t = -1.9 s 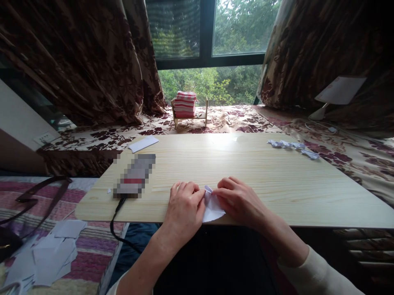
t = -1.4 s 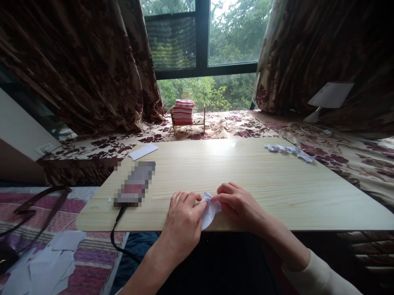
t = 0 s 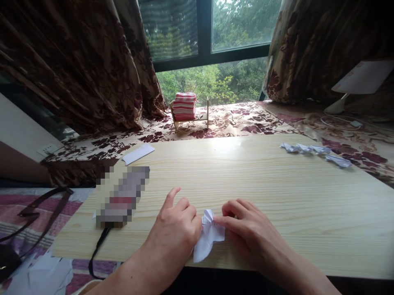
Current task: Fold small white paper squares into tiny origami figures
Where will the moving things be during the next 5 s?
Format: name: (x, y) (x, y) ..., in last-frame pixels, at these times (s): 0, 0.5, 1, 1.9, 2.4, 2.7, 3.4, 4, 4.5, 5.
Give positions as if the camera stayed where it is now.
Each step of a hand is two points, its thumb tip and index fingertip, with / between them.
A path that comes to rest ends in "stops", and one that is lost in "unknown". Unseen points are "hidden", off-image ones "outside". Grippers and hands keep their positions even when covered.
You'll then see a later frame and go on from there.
partly folded white origami paper: (207, 234) (207, 235) (220, 246) (219, 239) (222, 250) (221, 243) (218, 239) (215, 243) (215, 247) (214, 248)
left hand: (201, 218)/(197, 230) (195, 227)/(200, 232) (211, 258)/(218, 239) (212, 243)/(217, 230) (211, 243)/(214, 242) (206, 232)/(210, 233) (210, 222)/(209, 226) (203, 222)/(209, 222) (205, 224)/(210, 226) (204, 229)/(209, 233)
right hand: (226, 225)/(214, 228) (231, 229)/(212, 229) (233, 228)/(222, 232) (221, 219)/(224, 230) (223, 228)/(229, 238) (240, 253)/(233, 240) (223, 222)/(226, 232) (224, 230)/(218, 233) (225, 232)/(220, 240) (228, 233)/(210, 229)

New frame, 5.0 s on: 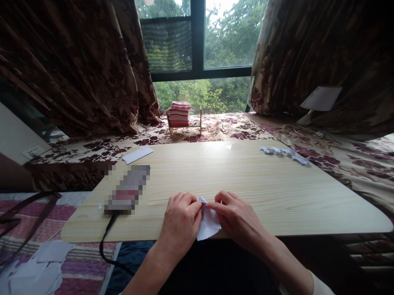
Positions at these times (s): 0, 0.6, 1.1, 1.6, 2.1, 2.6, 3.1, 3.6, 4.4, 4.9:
left hand: (200, 207)/(204, 211) (197, 218)/(204, 210) (202, 226)/(208, 216) (205, 228)/(209, 210) (209, 228)/(208, 208) (213, 228)/(209, 208) (212, 228)/(210, 207) (211, 230)/(207, 207) stops
right hand: (219, 210)/(204, 208) (219, 211)/(203, 208) (222, 210)/(207, 211) (221, 213)/(204, 211) (223, 214)/(204, 212) (220, 224)/(204, 213) (194, 194)/(192, 195) (203, 196)/(197, 199) (200, 199)/(198, 197) (197, 202)/(195, 208)

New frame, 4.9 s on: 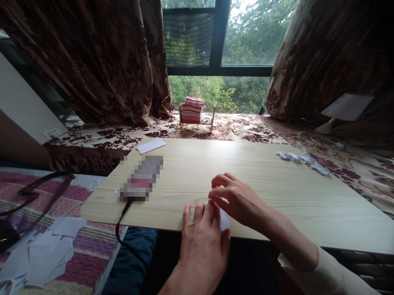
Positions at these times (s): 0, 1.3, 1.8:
right hand: (214, 198)/(211, 204) (220, 202)/(215, 204) (224, 204)/(217, 209)

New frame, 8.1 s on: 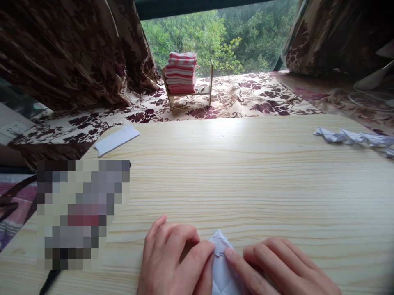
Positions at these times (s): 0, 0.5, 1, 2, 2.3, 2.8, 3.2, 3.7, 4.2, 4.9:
partly folded white origami paper: (223, 266) (225, 277) outside (252, 173) (242, 181) (250, 193) (249, 192) (265, 199) (259, 196) (270, 198)
left hand: (199, 250)/(213, 250) (199, 252)/(214, 254) (194, 278)/(198, 267) (230, 159)/(239, 150) (238, 169)/(251, 170) (237, 167)/(240, 172) (238, 167)/(239, 167) (246, 168)/(243, 189) (240, 168)/(248, 155) (247, 168)/(246, 175)

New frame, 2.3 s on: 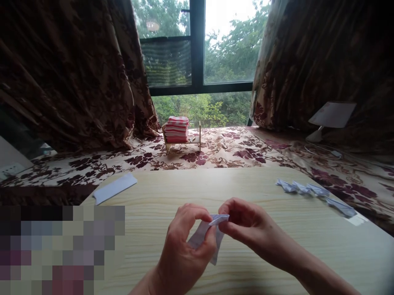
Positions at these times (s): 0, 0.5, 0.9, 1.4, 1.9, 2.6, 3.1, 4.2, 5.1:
partly folded white origami paper: (211, 234) (216, 245) (217, 244) (226, 250) (223, 247) (230, 249) (230, 256) (211, 189) (220, 205)
left hand: (209, 225)/(214, 227) (209, 223)/(210, 227) (210, 222)/(212, 222) (214, 223)/(213, 241) (211, 223)/(215, 214) (216, 223)/(217, 229) (214, 226)/(213, 244) (201, 204)/(200, 208) (216, 221)/(211, 233)
right hand: (218, 224)/(223, 224) (218, 222)/(220, 228) (218, 221)/(220, 228) (225, 209)/(226, 229) (221, 225)/(228, 241) (219, 224)/(225, 240) (220, 224)/(228, 247) (236, 194)/(232, 206) (219, 216)/(218, 227)

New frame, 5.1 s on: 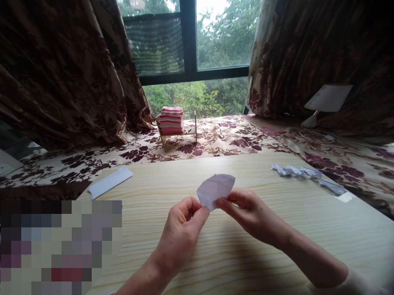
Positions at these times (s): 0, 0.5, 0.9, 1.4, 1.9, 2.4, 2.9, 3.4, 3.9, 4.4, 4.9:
partly folded white origami paper: (215, 191) (209, 184) (209, 191) (209, 195) (220, 227) (217, 231) (214, 229) (210, 228) (210, 234) (210, 234) (211, 237)
left hand: (212, 206)/(207, 218) (212, 203)/(207, 213) (208, 204)/(202, 221) (198, 195)/(202, 202) (215, 230)/(214, 242) (206, 244)/(216, 247) (211, 249)/(217, 237) (211, 248)/(218, 232) (196, 230)/(194, 225) (195, 232)/(197, 235) (198, 231)/(204, 234)
right hand: (214, 202)/(213, 212) (213, 199)/(210, 208) (208, 210)/(201, 211) (211, 210)/(204, 215) (220, 206)/(218, 206) (219, 213)/(219, 218) (223, 218)/(232, 228) (220, 225)/(225, 233) (220, 226)/(229, 236) (217, 227)/(224, 234) (219, 232)/(218, 238)

